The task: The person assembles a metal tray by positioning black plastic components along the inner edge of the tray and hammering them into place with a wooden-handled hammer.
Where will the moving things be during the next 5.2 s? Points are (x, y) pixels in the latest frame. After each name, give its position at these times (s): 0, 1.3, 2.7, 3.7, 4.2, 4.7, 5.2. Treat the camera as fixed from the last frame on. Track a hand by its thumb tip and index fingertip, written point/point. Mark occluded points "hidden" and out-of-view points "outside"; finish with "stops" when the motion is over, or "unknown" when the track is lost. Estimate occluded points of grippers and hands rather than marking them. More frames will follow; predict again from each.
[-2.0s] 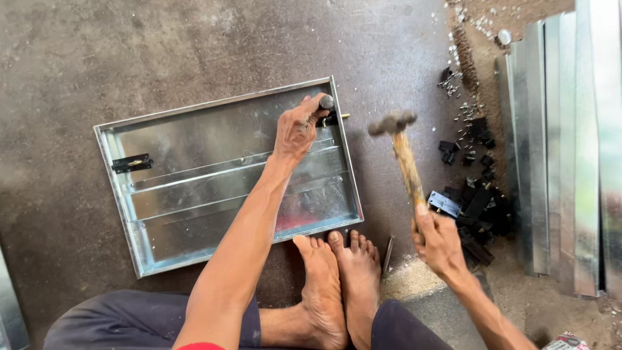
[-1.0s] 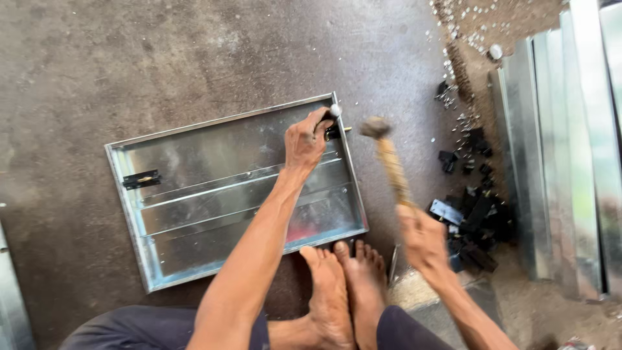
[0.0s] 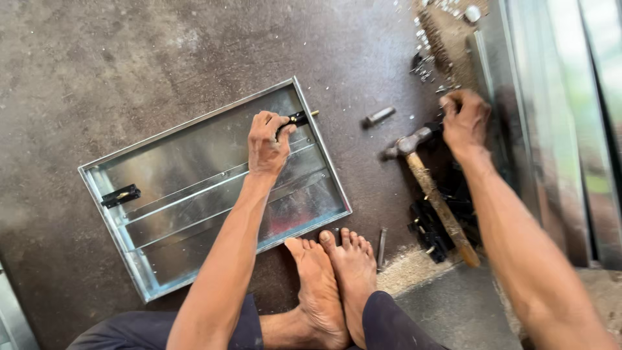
wooden-handled hammer: (434, 197) (427, 196) (360, 158) (398, 144) (330, 155) (346, 166) (388, 153)
metal tray with two black latches: (216, 190) (216, 190) (230, 187) (232, 187) (228, 185) (239, 186) (231, 184)
left hand: (292, 126)/(286, 120) (288, 249)/(276, 256) (287, 116)/(254, 99) (283, 117)/(252, 77) (282, 116)/(249, 76) (282, 113)/(248, 70) (290, 111)/(270, 106)
right hand: (442, 98)/(447, 97) (418, 219)/(438, 200) (368, 201)/(375, 219) (363, 186)/(367, 198) (347, 188)/(353, 211) (362, 202)/(370, 220) (382, 196)/(394, 173)

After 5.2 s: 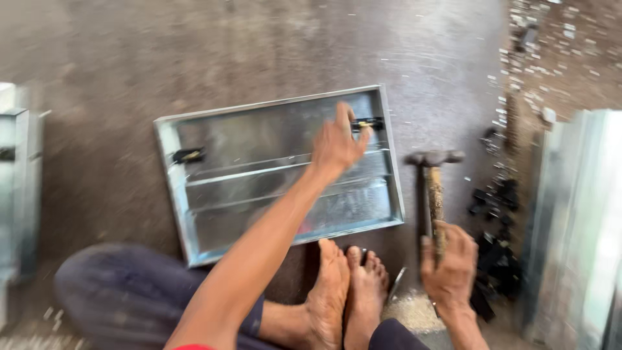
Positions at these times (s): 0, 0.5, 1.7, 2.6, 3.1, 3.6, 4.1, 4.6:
wooden-handled hammer: (434, 204) (425, 239) stops
metal tray with two black latches: (282, 175) (248, 212) outside hidden hidden hidden hidden hidden
galvanized metal tray: hidden hidden hidden outside outside (332, 210) (249, 181) (249, 181)
left hand: (366, 134)/(347, 122) (225, 261)/(227, 255) outside (321, 305)/(322, 295) (395, 325)/(397, 312) (261, 297)/(270, 282) (347, 253)/(336, 228) (395, 260)/(385, 239)
right hand: (423, 240)/(439, 224) (323, 281)/(312, 265) (242, 261)/(234, 250) (404, 244)/(395, 228) outside (350, 313)/(337, 289) (483, 270)/(514, 269) (448, 250)/(452, 234)

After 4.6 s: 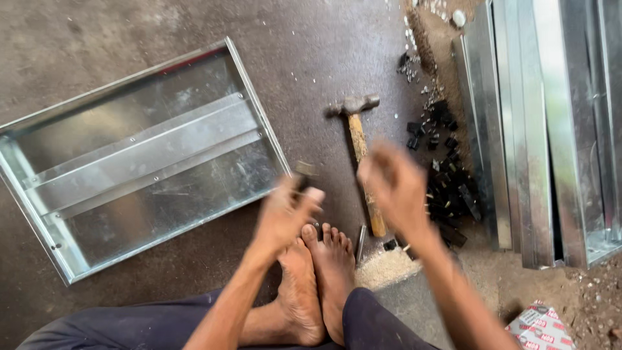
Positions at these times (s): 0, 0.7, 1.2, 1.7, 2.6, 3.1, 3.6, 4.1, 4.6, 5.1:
wooden-handled hammer: (362, 158) (362, 158) (362, 158) (362, 158) (362, 158) (362, 158) (362, 158) (362, 158) (365, 155) (340, 176)
black plastic latch with brass pin: (302, 180) (254, 162) (266, 158) (272, 156) (279, 165) (278, 161) (275, 157) (290, 151) (293, 145) (296, 146)
left hand: (321, 191)/(313, 175) (243, 170)/(239, 152) (258, 167)/(251, 151) (260, 165)/(253, 154) (280, 169)/(268, 169) (261, 171)/(261, 162) (261, 168)/(255, 157) (272, 161)/(266, 151) (280, 157)/(274, 150) (275, 157)/(270, 156)
right hand: (366, 163)/(370, 147) (432, 93)/(428, 86) (294, 144)/(290, 139) (278, 166)/(285, 158) (290, 162)/(290, 156) (287, 171)/(286, 164) (288, 145)/(289, 133) (288, 155)/(295, 152) (359, 168)/(376, 162) (341, 208)/(347, 216)

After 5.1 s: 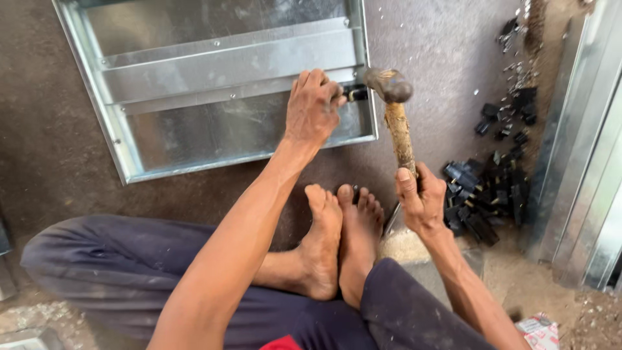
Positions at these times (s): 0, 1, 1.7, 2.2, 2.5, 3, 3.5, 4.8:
wooden-handled hammer: (400, 138) (476, 151) (423, 169) (398, 131) (405, 130) (424, 169) (424, 169) (595, 127)
thick steel punch: hidden hidden hidden hidden hidden hidden outside (367, 64)
thin steel punch: (392, 220) hidden (355, 64) (356, 78) (351, 74) (416, 83) stops
left hand: (342, 100)/(337, 97) (391, 215)/(394, 216) (355, 75)/(362, 58) (357, 79)/(368, 63) (360, 78)/(363, 69) (441, 48)/(434, 47) (374, 86)/(373, 92) (360, 64)/(367, 53)
right hand: (402, 172)/(401, 182) (472, 183)/(456, 205) (435, 218)/(429, 225) (428, 182)/(427, 199) (432, 178)/(436, 198) (524, 42)/(523, 43) outside (529, 183)/(499, 172)

